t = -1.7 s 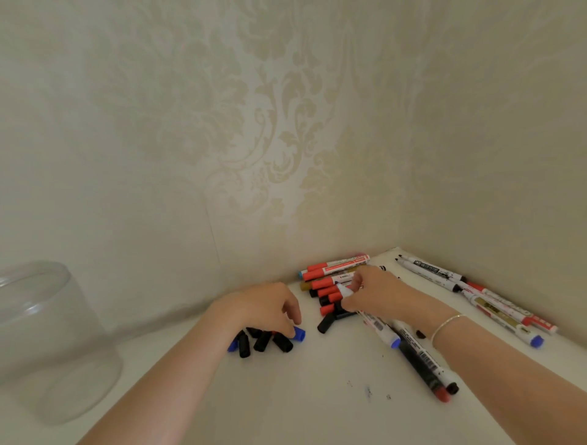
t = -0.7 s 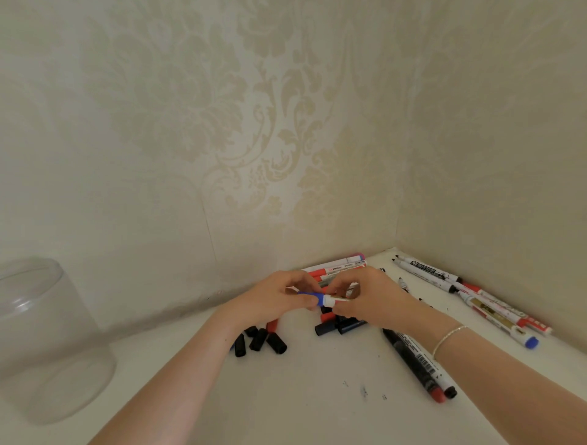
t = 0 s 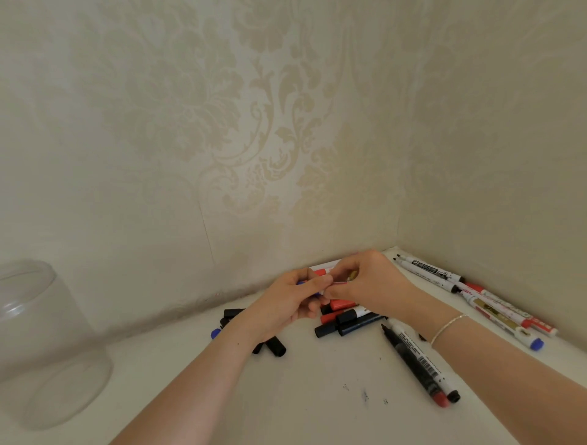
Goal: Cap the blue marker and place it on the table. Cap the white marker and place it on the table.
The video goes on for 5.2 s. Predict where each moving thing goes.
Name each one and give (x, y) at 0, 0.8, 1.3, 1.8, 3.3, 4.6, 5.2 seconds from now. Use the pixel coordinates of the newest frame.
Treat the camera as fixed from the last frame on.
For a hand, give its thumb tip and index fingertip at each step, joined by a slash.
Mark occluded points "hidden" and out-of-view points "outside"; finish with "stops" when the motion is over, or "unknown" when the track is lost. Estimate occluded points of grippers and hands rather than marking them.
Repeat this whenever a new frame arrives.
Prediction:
blue marker with white barrel: (338, 283) (357, 278) (366, 287) (362, 289) (362, 289) (362, 289) hidden
blue marker cap: (304, 283) (331, 283) (337, 295) (328, 298) stops
slim white marker with black lettering: hidden hidden (416, 309) (416, 309) (369, 248) (361, 270) (322, 269)
black marker cap: (326, 329) (326, 329) (326, 329) hidden (336, 258) (320, 264) (289, 318)
left hand: (331, 278)/(325, 289) (347, 287)/(344, 279) (344, 283)/(344, 283) (380, 318)/(393, 302) (332, 270)/(337, 258) (343, 263)/(346, 272) (293, 325)/(304, 315)
right hand: (323, 290)/(325, 291) (379, 276)/(359, 268) (427, 267)/(408, 252) (415, 297)/(424, 293) (375, 270)/(372, 253) (347, 270)/(344, 270) (328, 275)/(318, 268)

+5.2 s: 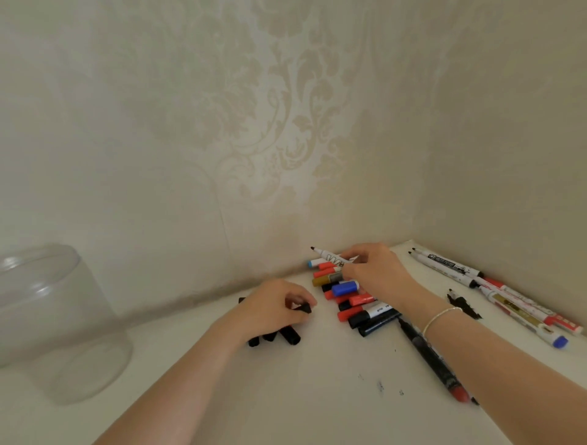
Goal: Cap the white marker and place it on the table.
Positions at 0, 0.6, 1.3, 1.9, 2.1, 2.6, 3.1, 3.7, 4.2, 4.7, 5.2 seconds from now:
slim white marker with black lettering: (338, 260) (316, 268) (316, 273) (319, 281) (316, 281) (323, 275) (321, 282) (315, 282) (319, 283) (315, 274) (300, 273)
black marker cap: (291, 335) (287, 308) (284, 274) (278, 276) (279, 279) (282, 269) (287, 275) (285, 278) (264, 284) (286, 333) (284, 326)
left hand: (307, 315)/(318, 305) (292, 320)/(298, 313) (285, 279)/(293, 266) (282, 279)/(293, 271) (291, 285)/(301, 278) (303, 268)/(305, 275) (299, 273)/(305, 281) (289, 273)/(295, 279) (269, 280)/(276, 280) (295, 334)/(286, 323) (273, 332)/(278, 318)
right hand: (343, 266)/(333, 259) (325, 274)/(314, 269) (322, 274)/(313, 271) (325, 284)/(315, 279) (320, 287)/(306, 276) (314, 285)/(306, 273) (321, 289)/(312, 277) (313, 289)/(305, 279) (324, 293)/(317, 281) (315, 278)/(311, 271) (304, 279)/(298, 269)

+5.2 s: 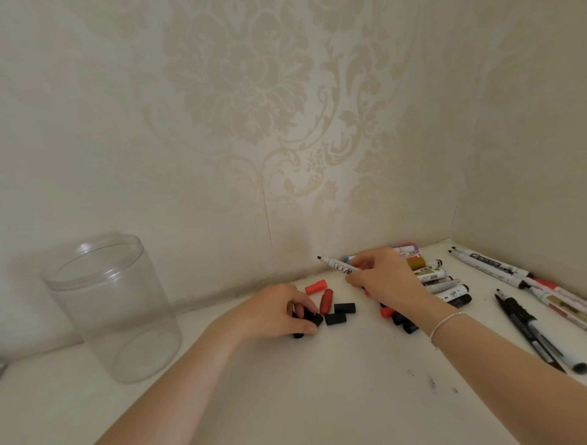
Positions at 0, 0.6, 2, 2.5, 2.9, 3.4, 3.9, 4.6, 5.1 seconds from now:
slim white marker with black lettering: (344, 268) (341, 269) (331, 269) (332, 270) (328, 270) (332, 269) (326, 272) (337, 272) (376, 270)
slim black marker cap: (298, 327) (298, 327) (298, 327) (298, 327) (298, 327) (296, 298) (294, 270) (299, 266) (339, 268)
left hand: (318, 325)/(321, 311) (300, 315)/(302, 305) (305, 298)/(308, 302) (287, 286)/(289, 287) (290, 302)/(292, 302) (309, 307)/(306, 307) (297, 275)/(300, 266) (329, 257)/(321, 273) (362, 267)/(359, 270)
right hand: (348, 274)/(341, 264) (344, 275)/(338, 265) (332, 277)/(329, 268) (336, 277)/(331, 269) (331, 276)/(326, 267) (334, 276)/(329, 268) (332, 280)/(324, 269) (330, 277)/(323, 273) (369, 274)/(360, 270)

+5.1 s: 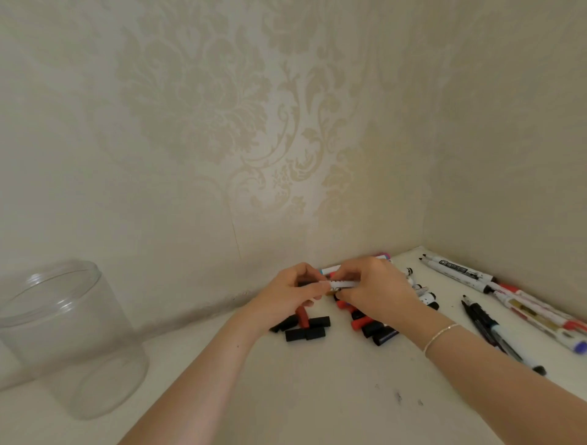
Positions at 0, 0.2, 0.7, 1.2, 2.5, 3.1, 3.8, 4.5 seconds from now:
slim white marker with black lettering: (341, 284) (362, 270) (388, 276) (380, 278) stops
white marker with bold black label: (463, 270) (463, 270) (463, 270) hidden (337, 288) (332, 285) (356, 279) (376, 263)
black-tipped whiteboard marker: (455, 275) (455, 275) (455, 275) (455, 275) (455, 275) (455, 275) (455, 275) (443, 260)
slim black marker cap: (305, 284) (321, 272) (343, 286) (342, 294) stops
wide black marker cap: (289, 323) (289, 323) hidden hidden (293, 293) (295, 285) (325, 280) (341, 275)
left hand: (328, 282)/(326, 285) (339, 273)/(335, 270) (362, 284)/(360, 280) (332, 280)/(341, 280) (293, 298)/(298, 286) (316, 282)/(315, 284) (347, 278)/(345, 278) (357, 267)/(357, 267)
right hand: (336, 288)/(327, 284) (384, 278)/(365, 255) (422, 294)/(403, 282) (466, 272)/(451, 266) (340, 287)/(334, 292) (324, 281)/(324, 291) (359, 280)/(349, 280) (444, 274)/(437, 266)

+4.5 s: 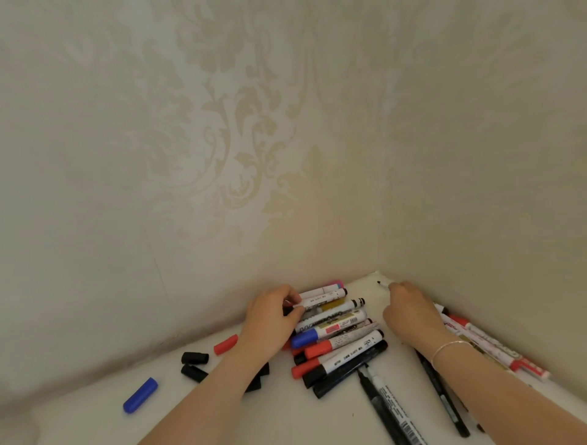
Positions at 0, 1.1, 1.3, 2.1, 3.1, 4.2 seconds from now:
white marker with bold black label: (321, 299) (301, 309) stops
black-tipped whiteboard marker: (394, 291) (304, 287) (280, 307) (269, 317) (273, 314) (246, 325)
black marker cap: (248, 385) (248, 385) (248, 385) (261, 378) (239, 321) (220, 300)
left hand: (303, 302)/(303, 301) (226, 319)/(242, 319) (211, 348)/(223, 348) (267, 358)/(266, 349) (244, 323)/(247, 334) (220, 295)/(229, 286)
right hand: (396, 306)/(390, 296) (307, 294)/(298, 278) (289, 310)/(276, 296) (285, 317)/(274, 308) (285, 318)/(277, 303) (259, 322)/(248, 331)

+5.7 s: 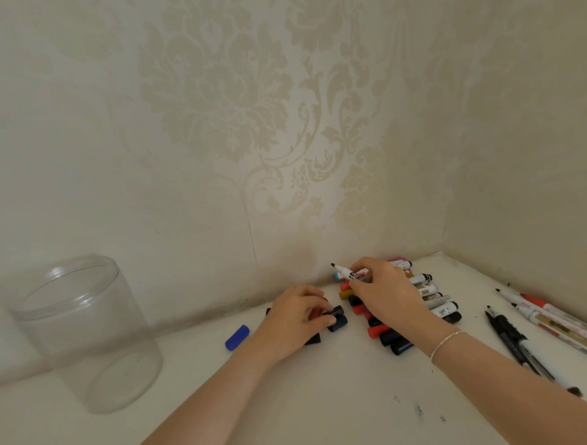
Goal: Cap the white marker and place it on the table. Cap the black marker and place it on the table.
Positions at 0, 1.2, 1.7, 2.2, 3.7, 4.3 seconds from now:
black-tipped whiteboard marker: (353, 275) (344, 275) (350, 279) (350, 288) (410, 286) (436, 281)
black marker cap: (338, 323) (308, 266) (312, 272) (323, 285) (408, 292) hidden
left hand: (335, 316)/(335, 307) (306, 264)/(307, 257) (311, 275)/(319, 264) (326, 290)/(331, 276) (388, 286)/(390, 274) (445, 300)/(444, 288)
right hand: (353, 276)/(346, 275) (343, 277)/(334, 271) (346, 281)/(335, 275) (341, 291)/(339, 286) (466, 279)/(444, 262) (534, 335)/(529, 321)

